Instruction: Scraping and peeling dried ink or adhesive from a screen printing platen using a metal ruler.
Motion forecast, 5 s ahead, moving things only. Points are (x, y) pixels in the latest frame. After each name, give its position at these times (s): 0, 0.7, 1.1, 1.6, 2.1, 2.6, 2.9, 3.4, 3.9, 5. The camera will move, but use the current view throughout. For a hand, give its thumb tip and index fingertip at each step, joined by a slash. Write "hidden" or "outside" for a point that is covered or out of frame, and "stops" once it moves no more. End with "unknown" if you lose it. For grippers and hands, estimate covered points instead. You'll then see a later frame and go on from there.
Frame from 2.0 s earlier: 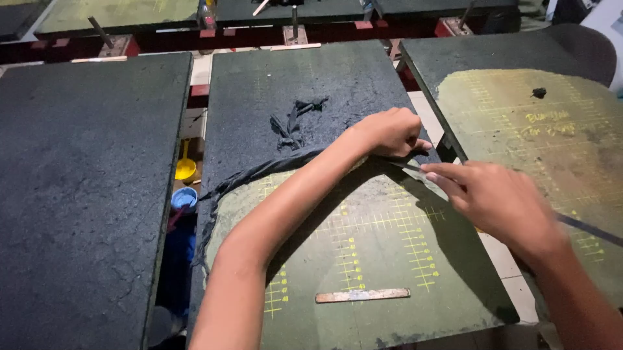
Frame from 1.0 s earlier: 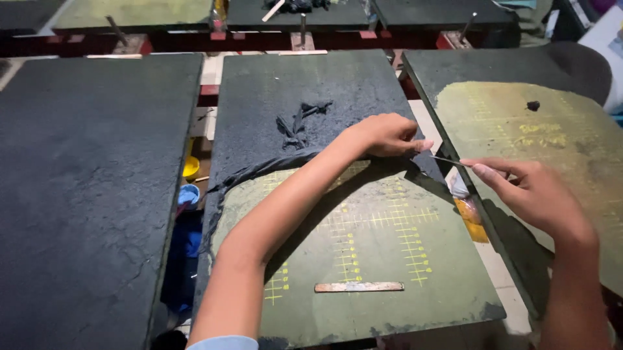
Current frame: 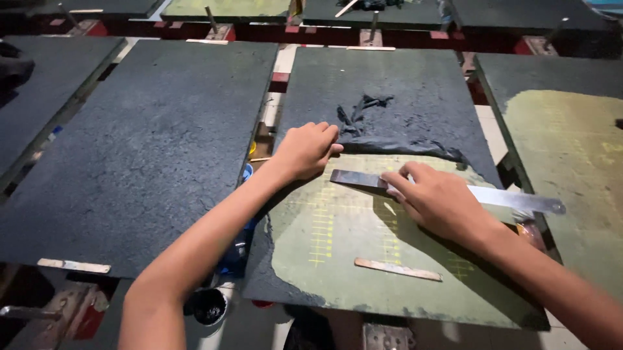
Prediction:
long steel ruler: (448, 192) (428, 187) (429, 191) (423, 189) (418, 170) (416, 171) (413, 183) (433, 185) (423, 205) (424, 201)
left hand: (339, 148)/(329, 142) (329, 154)/(327, 139) (323, 150)/(311, 143) (317, 136)/(299, 144) (315, 135)/(300, 144) (316, 134)/(298, 143) (316, 134)/(302, 144) (317, 134)/(299, 144) (318, 168)/(310, 138) (312, 169)/(286, 150)
right hand: (395, 191)/(388, 177) (385, 187)/(378, 176) (391, 189)/(380, 181) (390, 191)/(364, 170) (382, 174)/(351, 153) (388, 171)/(356, 155) (381, 180)/(348, 161) (415, 195)/(385, 172) (423, 200)/(397, 178) (417, 207)/(407, 195)

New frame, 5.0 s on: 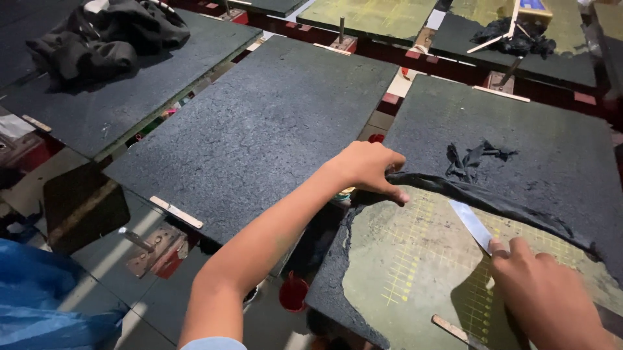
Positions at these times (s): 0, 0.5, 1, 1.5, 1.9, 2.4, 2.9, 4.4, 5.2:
long steel ruler: (526, 282) (526, 282) (526, 283) (542, 286) (594, 268) (547, 275) (495, 224) (488, 191) (482, 199)
long rolled strip of black dried ink: (477, 198) (477, 199) (478, 198) (479, 198) (469, 197) stops
left hand: (409, 203)/(384, 174) (407, 184)/(391, 177) (406, 181)/(381, 173) (405, 177)/(380, 179) (404, 200)/(379, 165) (376, 203)/(346, 189) (369, 196)/(359, 200) (361, 189)/(349, 192) (361, 187)/(348, 190)
right hand: (514, 286)/(504, 267) (514, 294)/(505, 274) (509, 287)/(502, 272) (520, 280)/(498, 249) (525, 253)/(521, 235) (496, 270)/(477, 244) (452, 233)/(421, 219) (444, 203)/(416, 194) (445, 204)/(416, 197)

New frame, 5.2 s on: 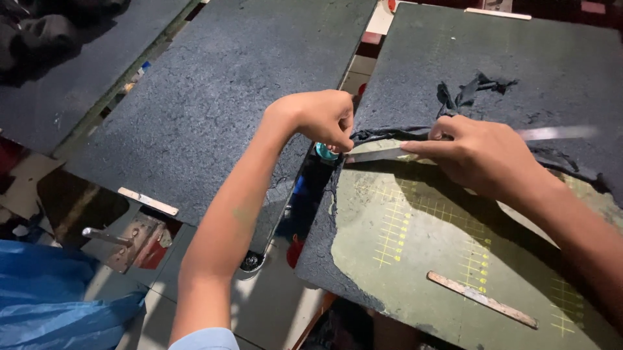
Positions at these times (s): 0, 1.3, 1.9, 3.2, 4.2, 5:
long steel ruler: (477, 141) (498, 178) (490, 211) (491, 225) (503, 177) (524, 149)
left hand: (342, 147)/(328, 152) (383, 111)/(330, 153) (354, 171)/(334, 166) (359, 201)/(326, 170) (361, 153)/(326, 160) (365, 167)/(319, 178)
right hand: (437, 152)/(404, 149) (424, 167)/(414, 143) (397, 191)/(395, 167) (398, 218)/(384, 187) (426, 164)/(427, 159) (422, 165)/(429, 137)

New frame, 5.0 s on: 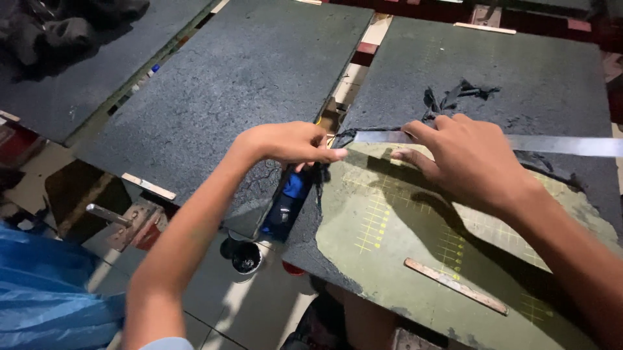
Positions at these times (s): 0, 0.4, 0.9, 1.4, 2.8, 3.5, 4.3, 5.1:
long steel ruler: (492, 142) (542, 131) (512, 122) (492, 157) (489, 159) (491, 172) (507, 203) (622, 211)
left hand: (347, 156)/(305, 166) (376, 155)/(354, 125) (383, 144)/(355, 130) (381, 121)/(359, 128) (378, 110)/(358, 127) (384, 132)/(387, 123) (375, 129)/(378, 123) (388, 94)/(393, 84)
right hand: (400, 156)/(409, 132) (432, 107)/(459, 111) (431, 108)/(463, 143) (406, 148)/(418, 137) (396, 159)/(416, 152) (395, 160)/(423, 166) (416, 163)/(432, 166) (536, 174)/(559, 185)

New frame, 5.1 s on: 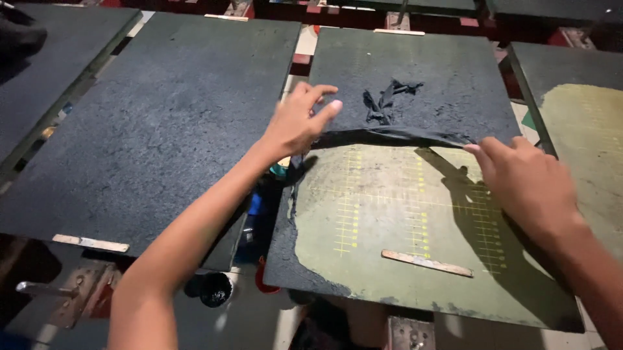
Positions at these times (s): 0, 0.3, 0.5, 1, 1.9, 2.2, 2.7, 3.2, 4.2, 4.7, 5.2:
long steel ruler: (535, 170) (542, 168) (546, 175) (518, 193) (495, 186) (538, 191) (538, 195) outside (606, 200) (576, 201) (563, 198)
long rolled strip of black dried ink: (394, 134) (411, 134) (416, 136) (408, 132) (402, 129) (403, 129) (405, 130) (410, 132) (405, 134) stops
left hand: (337, 102)/(337, 91) (404, 144)/(384, 117) (417, 139)/(400, 111) (414, 132)/(386, 127) (414, 128)/(381, 123) (414, 127)/(380, 121) (416, 123)/(382, 121) (432, 121)/(399, 74) (479, 142)/(442, 133) (475, 141)/(448, 137) (483, 141)/(449, 137)
right hand: (470, 152)/(488, 158) (468, 137)/(486, 142) (470, 143)/(487, 143) (425, 173)/(421, 159) (400, 159)/(407, 153) (455, 161)/(454, 155) (441, 162)/(443, 151) (565, 129)/(558, 120) (520, 171)/(514, 165) (483, 165)/(478, 160) (465, 171)/(462, 159)

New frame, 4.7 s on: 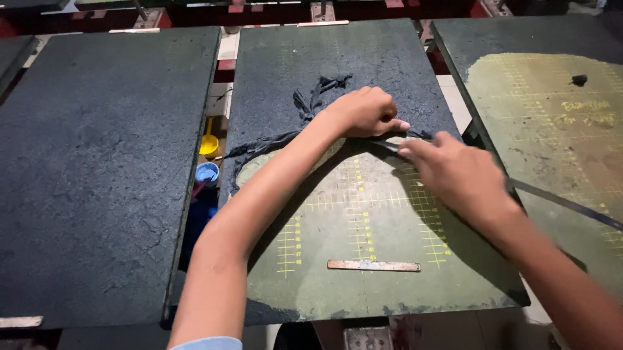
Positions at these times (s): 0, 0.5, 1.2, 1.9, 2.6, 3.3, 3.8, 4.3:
long steel ruler: (496, 179) (484, 178) (487, 162) (470, 174) (510, 177) (503, 155) (486, 148) (496, 142)
left hand: (404, 129)/(379, 129) (410, 129)/(380, 129) (409, 130)/(379, 130) (401, 127)/(383, 130) (410, 127)/(374, 125) (409, 145)/(369, 112) (411, 140)/(392, 122) (421, 150)/(410, 125)
right hand: (410, 156)/(405, 151) (393, 165)/(390, 152) (419, 149)/(422, 145) (374, 153)/(376, 155) (447, 158)/(452, 153) (435, 154)/(437, 126) (443, 141)/(435, 132) (445, 138)/(434, 116)

